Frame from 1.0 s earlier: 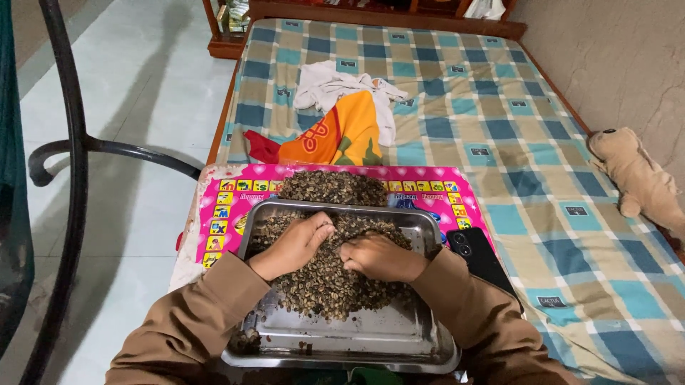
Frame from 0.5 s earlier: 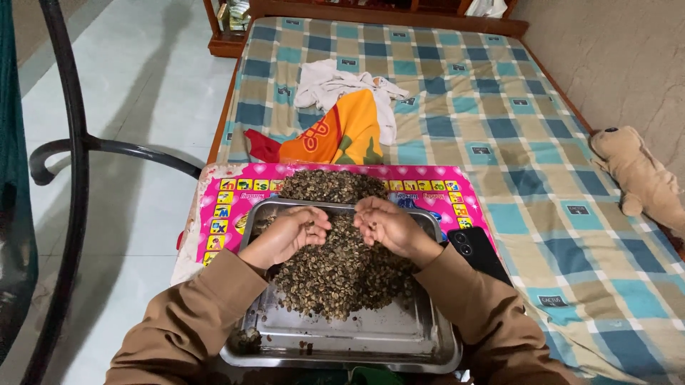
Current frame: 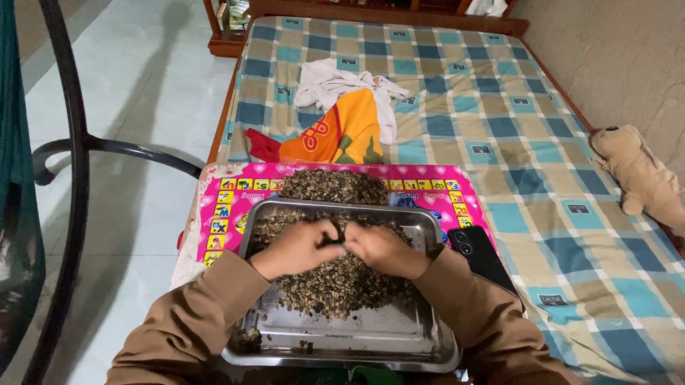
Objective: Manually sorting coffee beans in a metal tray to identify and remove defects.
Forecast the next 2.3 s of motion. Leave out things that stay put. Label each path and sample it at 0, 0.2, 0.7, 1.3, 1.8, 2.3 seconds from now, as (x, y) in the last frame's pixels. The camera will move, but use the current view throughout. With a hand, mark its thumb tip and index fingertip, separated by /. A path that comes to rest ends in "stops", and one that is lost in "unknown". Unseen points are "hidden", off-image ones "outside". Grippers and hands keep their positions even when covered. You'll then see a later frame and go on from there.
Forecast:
left hand: (339, 246)/(329, 241) (331, 270)/(323, 254) (322, 210)/(312, 241) (332, 264)/(323, 265) (333, 235)/(324, 250) (331, 253)/(325, 254)
right hand: (347, 244)/(351, 246) (360, 221)/(361, 218) (347, 263)/(347, 257) (358, 222)/(347, 221) (348, 245)/(343, 246) (349, 236)/(344, 233)

